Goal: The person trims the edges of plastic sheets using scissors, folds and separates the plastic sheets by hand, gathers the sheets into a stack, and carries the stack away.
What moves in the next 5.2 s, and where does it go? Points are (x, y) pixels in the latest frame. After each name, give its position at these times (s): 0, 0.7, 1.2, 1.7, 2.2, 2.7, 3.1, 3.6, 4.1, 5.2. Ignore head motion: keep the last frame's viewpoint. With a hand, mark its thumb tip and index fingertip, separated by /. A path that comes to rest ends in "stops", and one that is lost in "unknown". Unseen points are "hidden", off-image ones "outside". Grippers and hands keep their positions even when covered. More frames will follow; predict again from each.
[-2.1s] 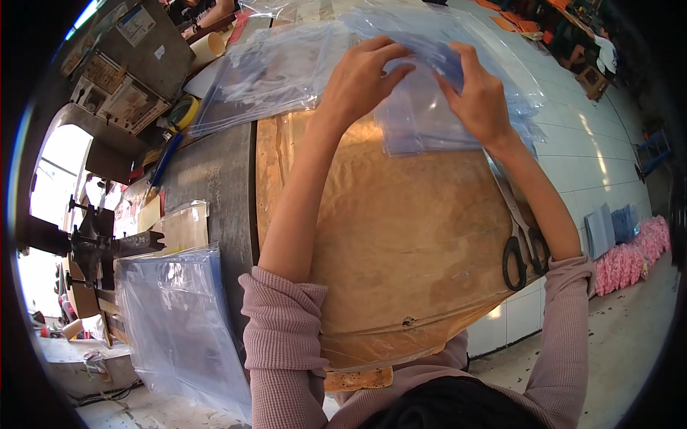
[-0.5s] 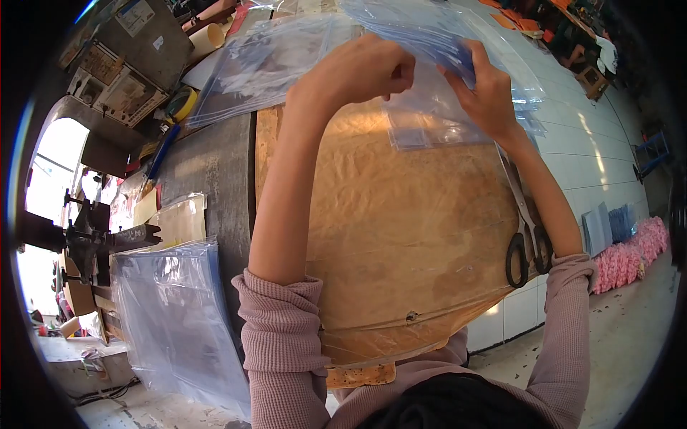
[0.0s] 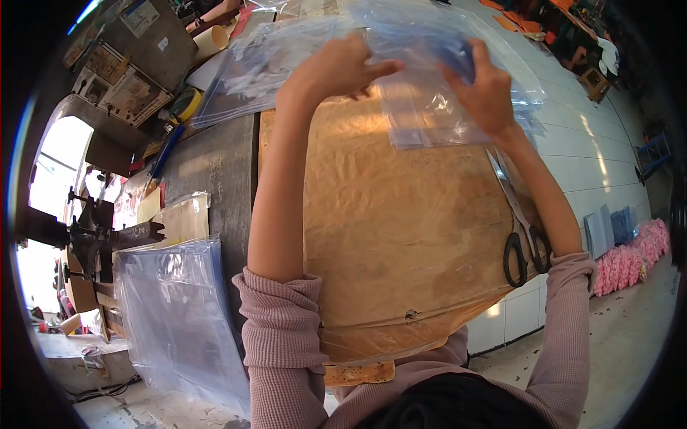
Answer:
stack of clear bluish plastic sheets: (456, 66) (441, 70) (432, 63) outside (358, 64) (417, 101) (385, 215) (371, 207) (382, 199) (354, 203)
left hand: (400, 72)/(370, 78) (385, 87)/(393, 80) (378, 65)/(391, 65) (392, 28)/(341, 4) (186, 127)/(176, 60) unknown
right hand: (441, 68)/(462, 40) (404, 147)/(406, 98) (437, 109)/(415, 73) unknown

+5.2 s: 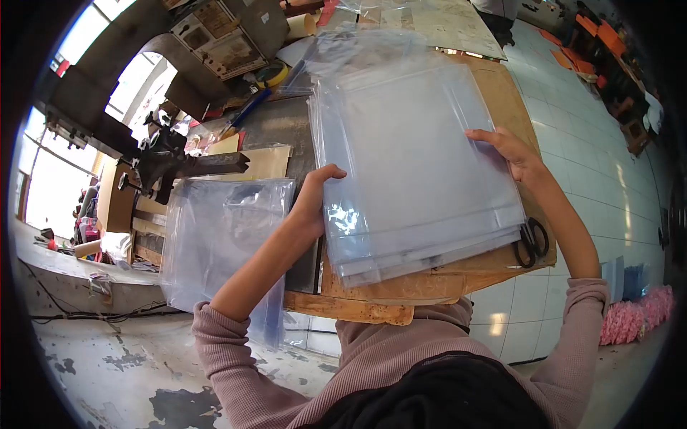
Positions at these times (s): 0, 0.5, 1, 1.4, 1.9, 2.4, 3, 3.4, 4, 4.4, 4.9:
stack of clear bluish plastic sheets: (413, 172) (389, 50) (387, 54) (394, 61) (392, 58) (398, 62) (467, 76) (262, 289) (232, 261) (228, 262) (264, 290)
stack of clear plastic sheets: (223, 241) (223, 241) (223, 241) (223, 241) (223, 241) (223, 241) (223, 241) (226, 249) (230, 262) (233, 270) (269, 291)
left hand: (345, 167)/(354, 175) (309, 103)/(293, 78) (292, 77)/(287, 70) (314, 105)/(314, 91) (313, 104)/(313, 93) (332, 130)/(319, 110) (242, 90)/(296, 71) (143, 243)/(152, 226) (169, 240)/(171, 233) (169, 243)/(175, 246) (197, 283)/(204, 271)
right hand: (467, 136)/(473, 136) (494, 74)/(496, 51) (483, 81)/(487, 64) (489, 91)/(499, 57) (438, 33)/outside (435, 1)/outside unknown

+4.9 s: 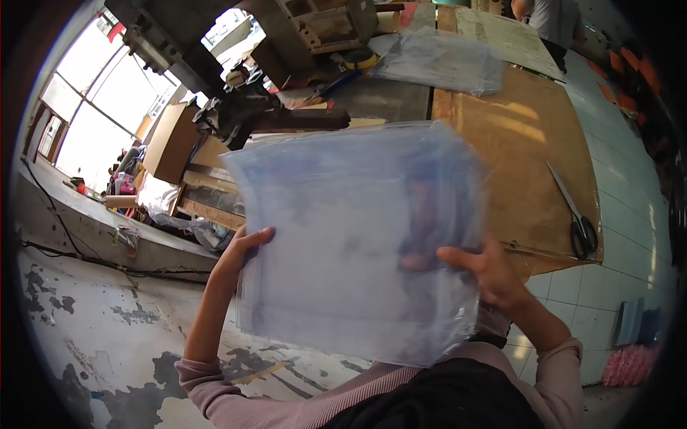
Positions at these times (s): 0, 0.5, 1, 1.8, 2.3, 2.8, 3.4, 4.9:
stack of clear bluish plastic sheets: (354, 241) (474, 92) (498, 129) (500, 165) (493, 157) (509, 114) (508, 119) (535, 131)
stack of clear plastic sheets: (354, 247) (464, 92) (486, 131) (484, 173) (484, 166) (493, 131) (499, 137) (518, 151)
left hand: (270, 228)/(273, 223) (354, 95)/(345, 80) (372, 109)/(379, 124) (338, 114)/(368, 118) (371, 137)/(403, 147) (349, 92)/(398, 87) (434, 84)/(436, 109) (500, 175)/(499, 183)
right hand: (443, 248)/(446, 224) (590, 142)/(586, 120) (588, 165)/(583, 152) (589, 160)/(578, 155) (561, 176)/(553, 176) (576, 138)/(567, 137) (568, 142)/(556, 138) (524, 65)/(516, 44)

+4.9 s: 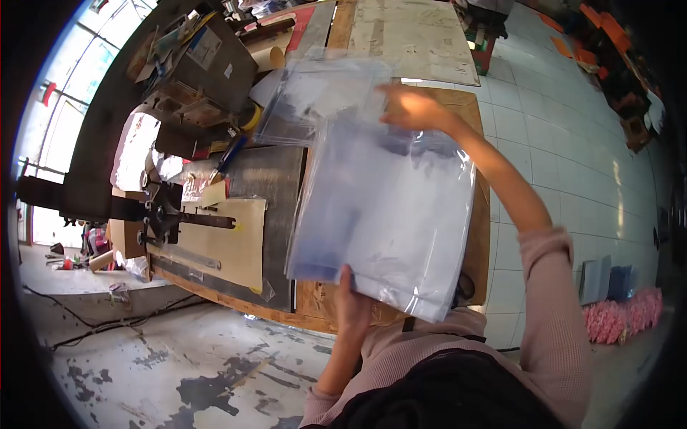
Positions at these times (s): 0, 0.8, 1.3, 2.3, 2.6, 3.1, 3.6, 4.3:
stack of clear bluish plastic sheets: (384, 214) (386, 204) (381, 202) (359, 189) (377, 160) (581, 264) (624, 256) (650, 239)
stack of clear plastic sheets: (381, 218) (384, 207) (379, 204) (360, 193) (380, 163) (580, 266) (623, 256) (649, 239)
left hand: (339, 270)/(352, 261) (298, 184)/(313, 190) (284, 178)/(301, 181) (290, 186)/(308, 186) (274, 175)/(291, 173) (535, 212)/(523, 212) (617, 210)/(604, 212) (651, 202)/(644, 209)
right hand: (386, 125)/(385, 88) (440, 226)/(436, 219) (437, 225)/(435, 213) (381, 260)/(413, 223) (445, 295)/(480, 229) (602, 314)/(604, 288) (629, 296)/(626, 285) (651, 273)/(644, 280)

